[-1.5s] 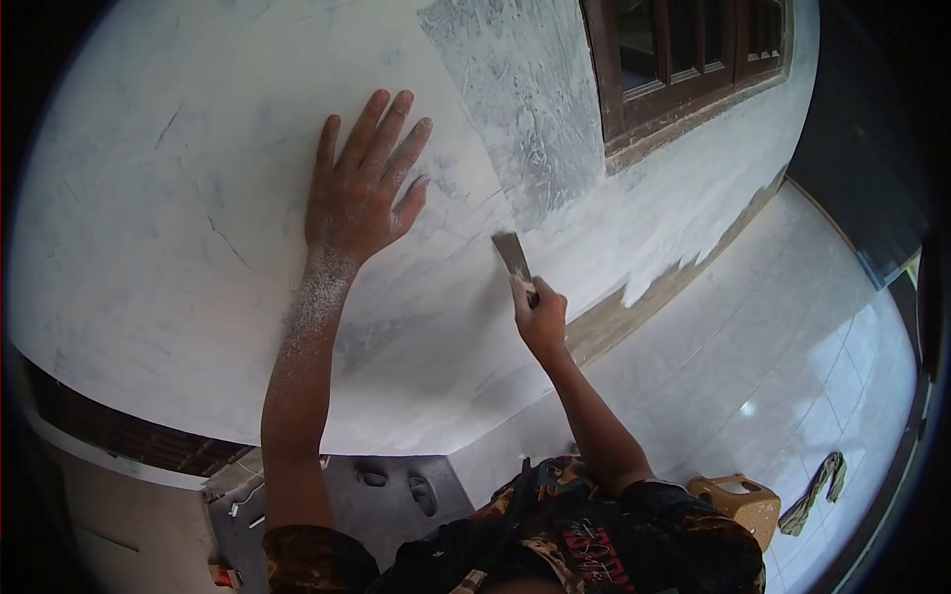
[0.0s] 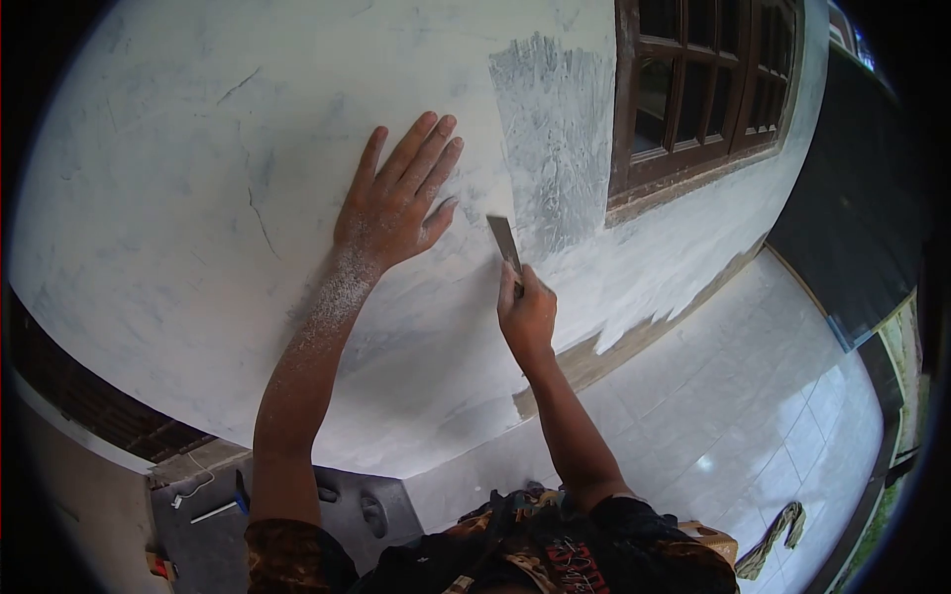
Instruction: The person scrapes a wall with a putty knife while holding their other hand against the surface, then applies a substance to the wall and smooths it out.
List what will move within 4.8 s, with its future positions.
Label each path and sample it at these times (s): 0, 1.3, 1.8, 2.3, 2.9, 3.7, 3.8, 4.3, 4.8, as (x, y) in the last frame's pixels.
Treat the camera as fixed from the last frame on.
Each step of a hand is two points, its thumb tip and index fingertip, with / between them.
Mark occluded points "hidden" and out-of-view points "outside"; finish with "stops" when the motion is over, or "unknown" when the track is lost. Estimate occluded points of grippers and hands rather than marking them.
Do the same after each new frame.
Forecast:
metal putty knife: (508, 249) (496, 167) (500, 186) (485, 119) (550, 268) (545, 273) (551, 274) (537, 270) (546, 281)
left hand: (443, 201)/(457, 141) (441, 199)/(447, 139) (441, 196)/(445, 137) (435, 194)/(446, 135) (437, 193)/(447, 132) (434, 195)/(434, 122) stops
right hand: (506, 266)/(514, 282) (496, 199)/(503, 216) (495, 203)/(505, 220) (488, 150)/(499, 171) (553, 264)/(550, 296) (551, 279)/(556, 291) (555, 280)/(560, 295) (551, 277)/(555, 290) (554, 287)/(560, 307)

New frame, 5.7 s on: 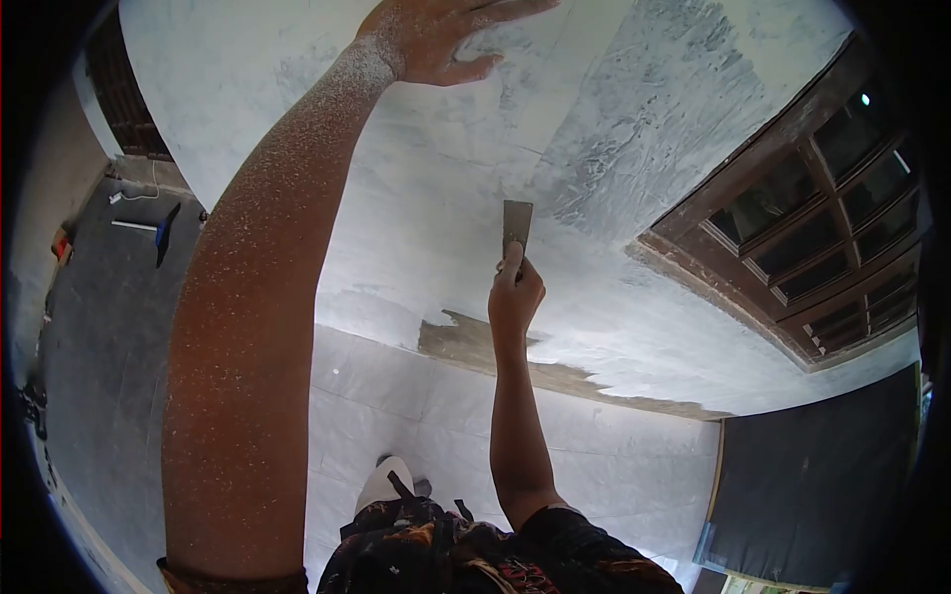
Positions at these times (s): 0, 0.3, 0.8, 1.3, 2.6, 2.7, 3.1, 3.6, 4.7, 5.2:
metal putty knife: (516, 236) (513, 229) (508, 233) (502, 235) (500, 223) (496, 229) (496, 215) (491, 229) (508, 217) (505, 231)
right hand: (516, 243)/(500, 262) (511, 236)/(494, 260) (504, 243)/(484, 266) (500, 244)/(476, 271) (496, 231)/(473, 254) (492, 235)/(468, 258) (490, 225)/(464, 250) (492, 234)/(466, 263) (509, 221)/(476, 250) (507, 228)/(477, 256)

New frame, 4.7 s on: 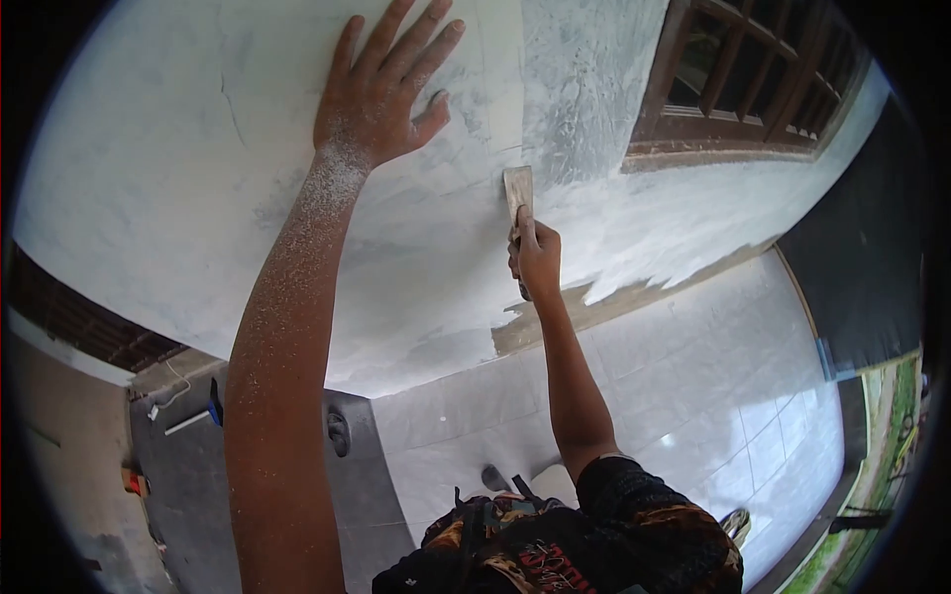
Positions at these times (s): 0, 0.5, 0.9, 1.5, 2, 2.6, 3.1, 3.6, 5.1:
metal putty knife: (522, 208) (524, 220) (523, 205) (534, 204) (531, 214) (533, 213) (524, 203) (513, 219) (509, 222)
left hand: (432, 102)/(447, 26) (435, 102)/(448, 26) (434, 103)/(449, 27) (439, 97)/(464, 28) stops
right hand: (525, 211)/(515, 249) (526, 217)/(516, 253) (525, 208)/(512, 244) (535, 209)/(522, 243) (534, 208)/(521, 242) (534, 209)/(523, 242) (524, 209)/(509, 245) (514, 221)/(501, 257) (508, 223)/(497, 259)

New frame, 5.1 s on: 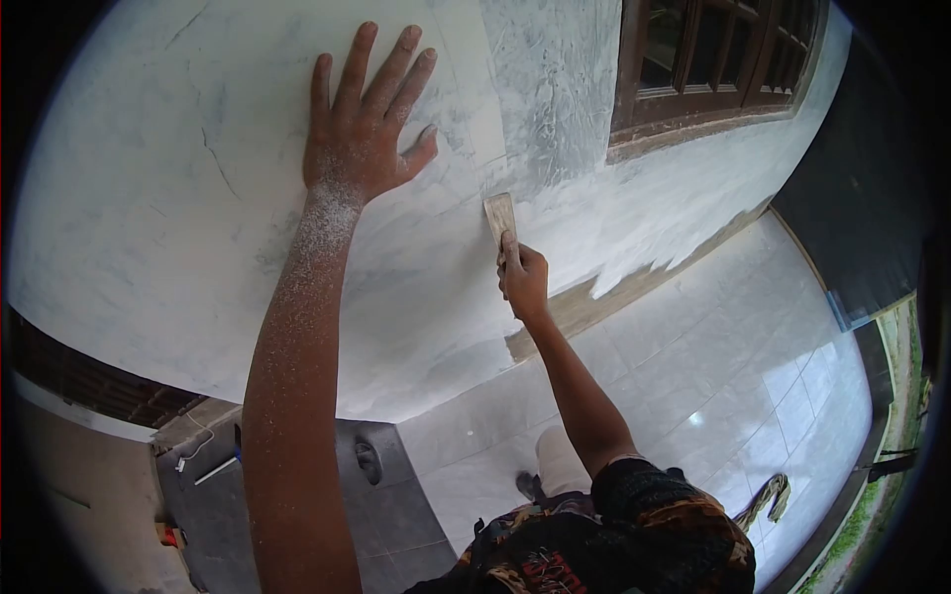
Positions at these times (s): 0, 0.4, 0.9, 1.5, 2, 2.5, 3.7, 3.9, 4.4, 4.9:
metal putty knife: (505, 232) (506, 219) (508, 230) (509, 232) (500, 200) (505, 222) (510, 223) (511, 201) (512, 198) (513, 217)
right hand: (504, 232)/(500, 269) (505, 220)/(502, 256) (507, 225)/(501, 261) (507, 230)/(502, 265) (501, 210)/(495, 246) (505, 223)/(503, 259) (509, 222)/(507, 259) (512, 204)/(506, 241) (513, 202)/(507, 243) (514, 216)/(506, 255)

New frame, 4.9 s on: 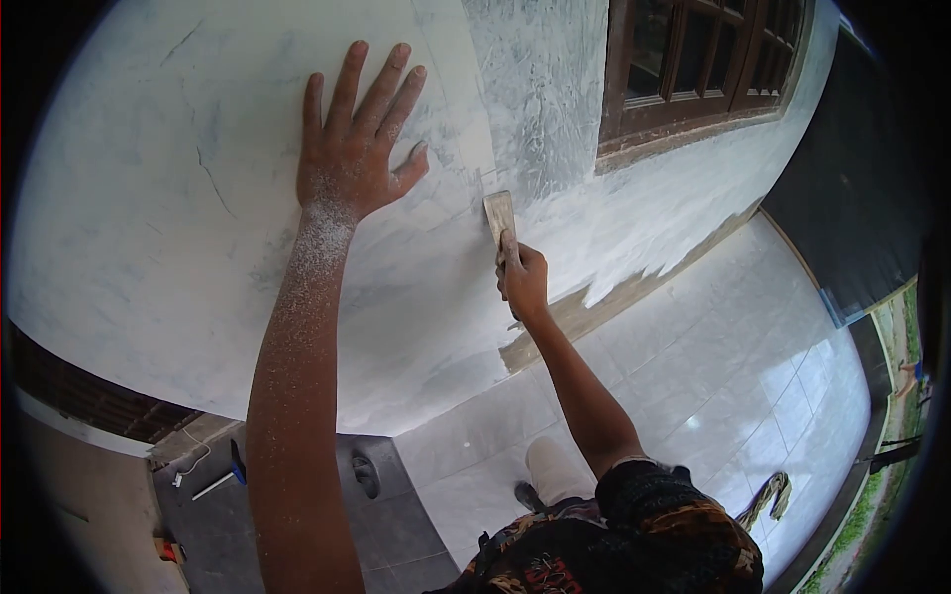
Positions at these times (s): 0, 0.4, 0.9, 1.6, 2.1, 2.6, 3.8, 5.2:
metal putty knife: (504, 230) (506, 216) (506, 233) (508, 235) (507, 201) (509, 232) (516, 225) (511, 198)
right hand: (504, 229)/(497, 268) (507, 219)/(500, 254) (506, 234)/(500, 266) (507, 234)/(502, 267) (510, 210)/(508, 247) (509, 228)/(507, 263) (515, 225)/(516, 260) (516, 204)/(514, 241)

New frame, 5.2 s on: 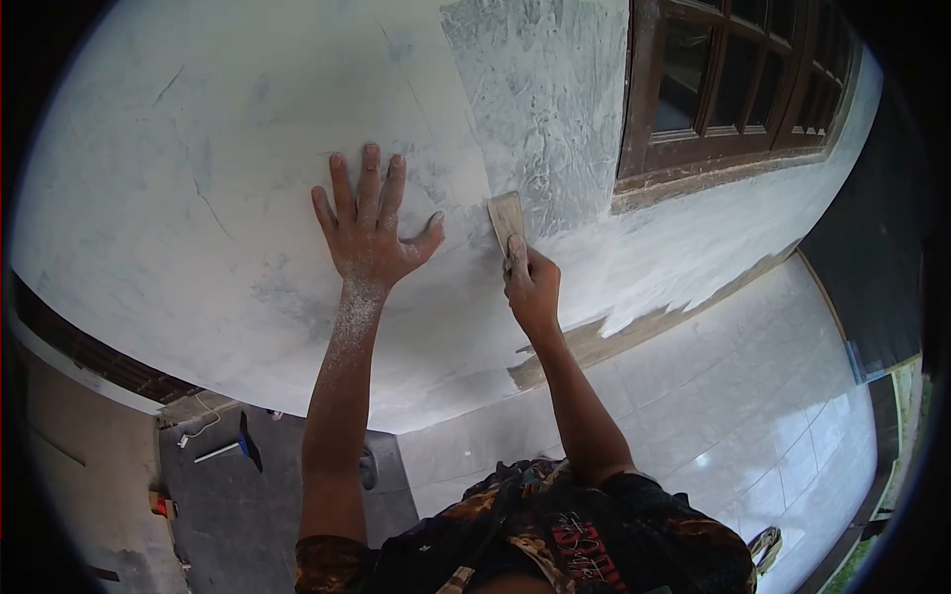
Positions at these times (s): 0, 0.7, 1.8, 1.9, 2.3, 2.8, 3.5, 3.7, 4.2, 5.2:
metal putty knife: (513, 235) (518, 249) (509, 251) (504, 238) (513, 247) (507, 232) (500, 237) (500, 243) (502, 254) (505, 257)
right hand: (516, 243)/(512, 279) (519, 253)/(514, 286) (510, 251)/(510, 287) (508, 247)/(506, 282) (514, 250)/(509, 286) (508, 240)/(505, 277) (502, 243)/(500, 282) (502, 245)/(501, 283) (503, 256)/(501, 293) (508, 264)/(501, 302)

